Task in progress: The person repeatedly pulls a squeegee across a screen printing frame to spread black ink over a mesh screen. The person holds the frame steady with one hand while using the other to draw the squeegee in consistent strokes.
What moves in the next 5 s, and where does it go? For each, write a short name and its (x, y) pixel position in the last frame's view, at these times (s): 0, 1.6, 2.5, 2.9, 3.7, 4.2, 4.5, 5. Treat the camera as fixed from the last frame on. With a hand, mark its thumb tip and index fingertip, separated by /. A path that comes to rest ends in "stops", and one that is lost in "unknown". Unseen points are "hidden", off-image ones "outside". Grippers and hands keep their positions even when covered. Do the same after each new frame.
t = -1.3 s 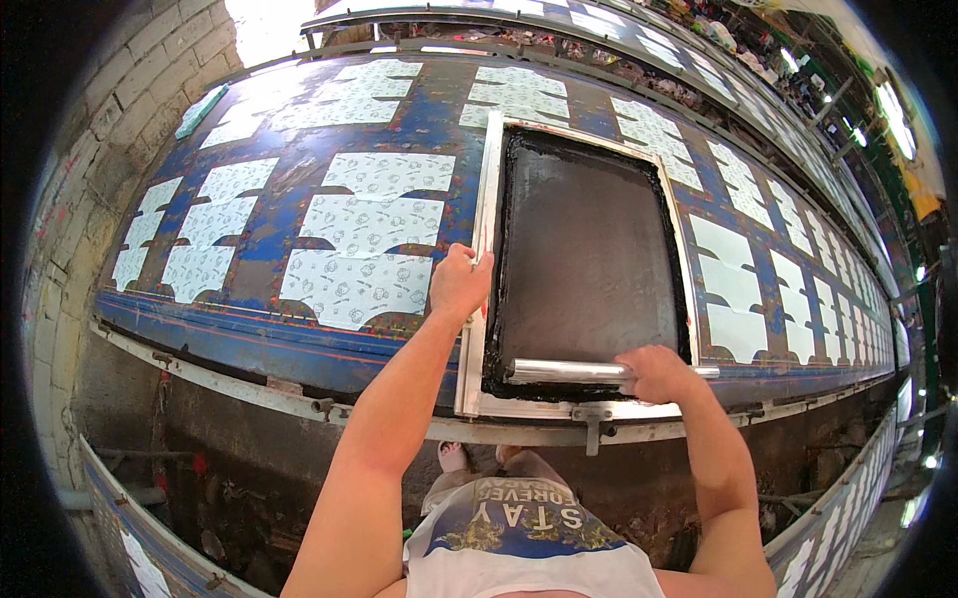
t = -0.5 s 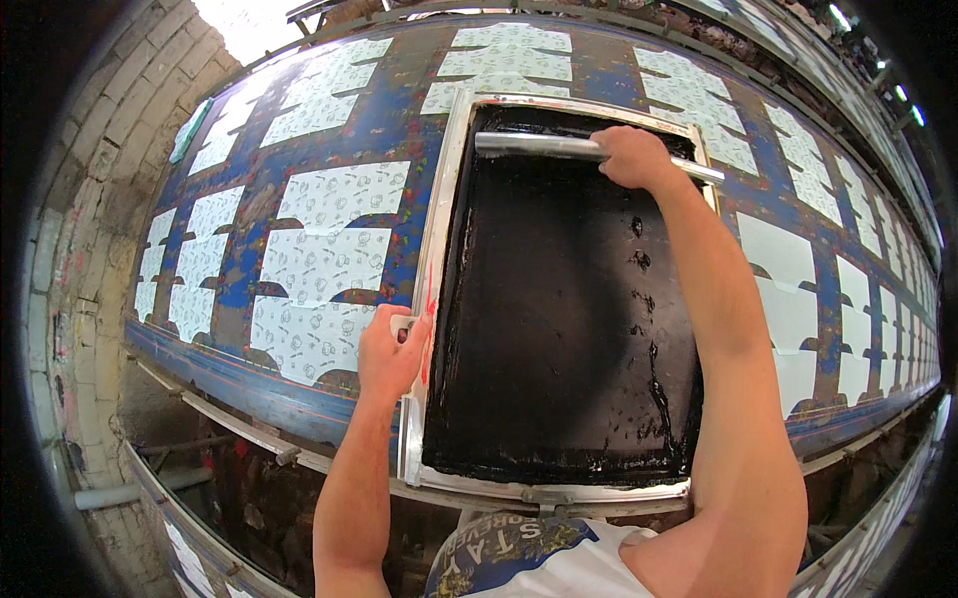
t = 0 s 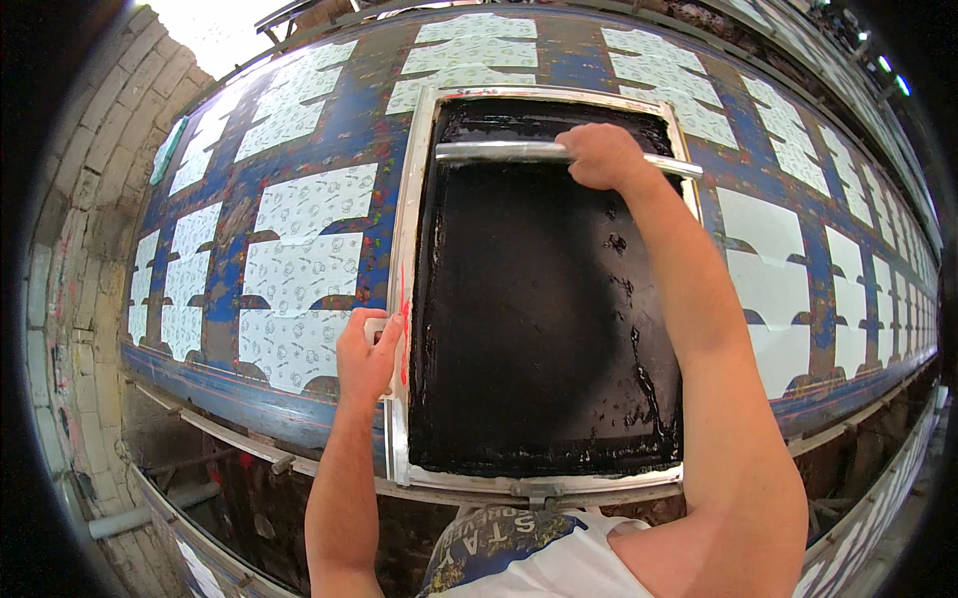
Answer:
screen printing frame with black inked mesh: (542, 284) (562, 284) (572, 304) (600, 291) (758, 299) (768, 301) (770, 305) (762, 305)
squeegee with aluminium handle: (566, 154) (561, 486) (550, 476) (564, 479) (751, 445) (762, 437) (763, 439) (777, 430)
left hand: (398, 315)/(384, 317) (367, 285)/(365, 285) (365, 298)/(371, 310) (361, 283)/(369, 299) (659, 307)/(651, 315) (684, 309)/(673, 315) (677, 306)/(664, 308) (669, 310)/(664, 298)
right hand: (583, 162)/(569, 153) (598, 502)/(593, 481) (690, 436)/(687, 420) (717, 441)/(715, 423) (810, 402)/(807, 393) (818, 401)/(815, 391) (817, 416)/(827, 398) (793, 436)/(794, 425)

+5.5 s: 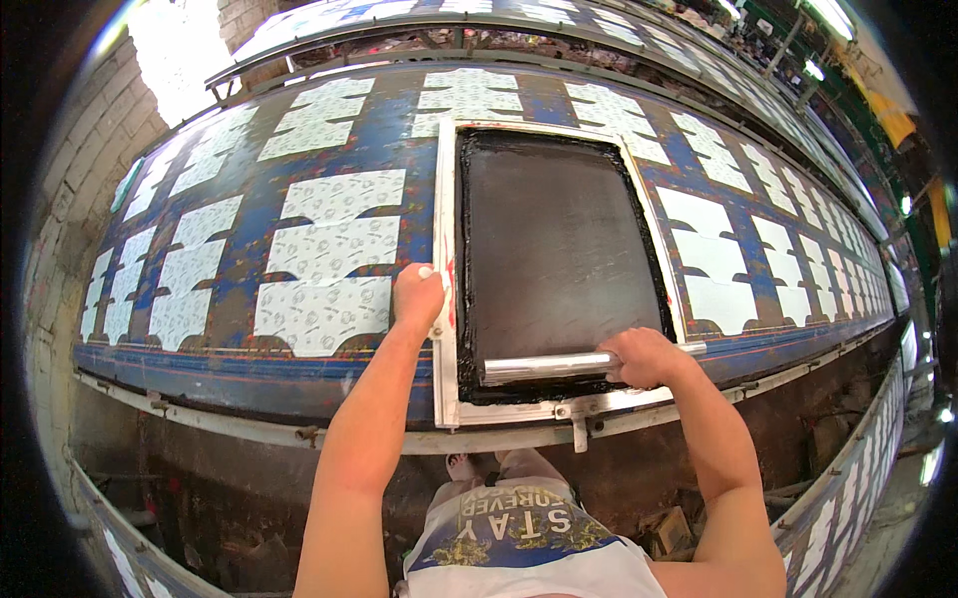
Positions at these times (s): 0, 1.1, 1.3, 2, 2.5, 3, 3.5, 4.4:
screen printing frame with black inked mesh: (557, 266) (557, 266) (557, 266) (557, 266) (564, 271) (586, 268) (576, 259) (648, 251)
squeegee with aluminium handle: (591, 363) (550, 154) (553, 173) (584, 340) (581, 396) (572, 397) (571, 406) (660, 381)
left hand: (432, 274)/(433, 272) (422, 291)/(418, 289) (419, 290)/(416, 286) (420, 271)/(420, 269) (414, 264)/(414, 262) (409, 262)/(392, 277) (410, 264)/(397, 284) (492, 239)/(493, 253)
right hand: (614, 375)/(606, 359) (567, 157)/(554, 152) (571, 176)/(560, 172) (605, 341)/(588, 327) (606, 414)/(587, 385) (678, 371)/(684, 348) (671, 371)/(669, 358) (732, 342)/(727, 337)

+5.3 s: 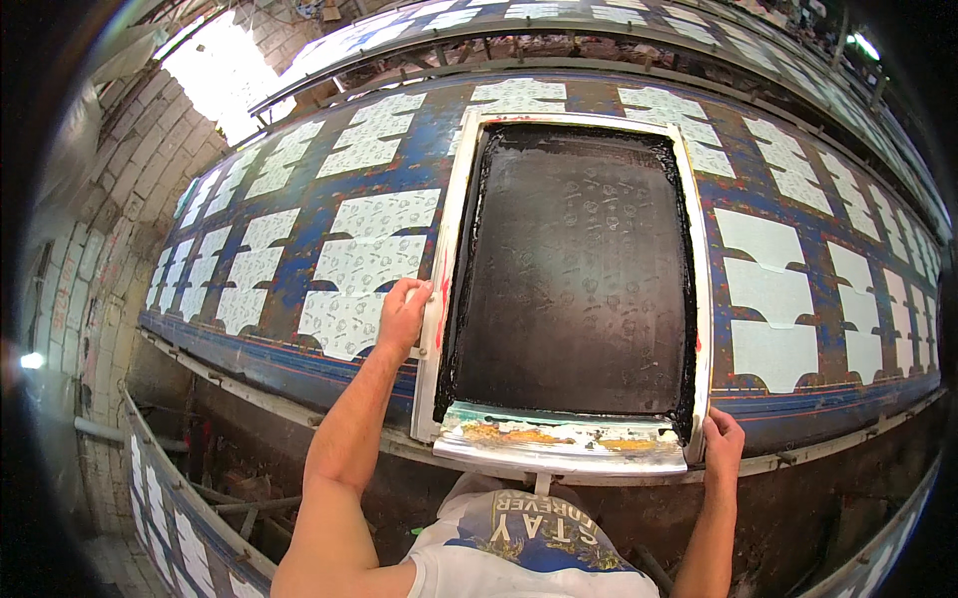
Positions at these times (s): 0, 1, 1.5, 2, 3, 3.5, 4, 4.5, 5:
screen printing frame with black inked mesh: (575, 277) (572, 292) (572, 292) (572, 292) (572, 292) (572, 292) (584, 297) stops
squeegee with aluminium handle: (561, 444) (563, 427) (577, 407) (588, 213) (580, 238) (574, 387) (568, 432) (547, 422) (565, 442)
left hand: (427, 283)/(427, 289) (456, 291)/(443, 292) (449, 288)/(443, 290) (436, 293)/(434, 297) (428, 294)/(431, 298) (428, 286)/(434, 280) (425, 280)/(430, 277) (421, 276)/(412, 286) (417, 279)/(428, 294)
right hand: (707, 420)/(706, 411) (603, 445)/(585, 420) (605, 421)/(603, 408) (607, 223)/(603, 213) (600, 241)/(591, 233) (599, 391)/(585, 376) (590, 454)/(571, 429) (673, 431)/(690, 398) (694, 429)/(698, 416)

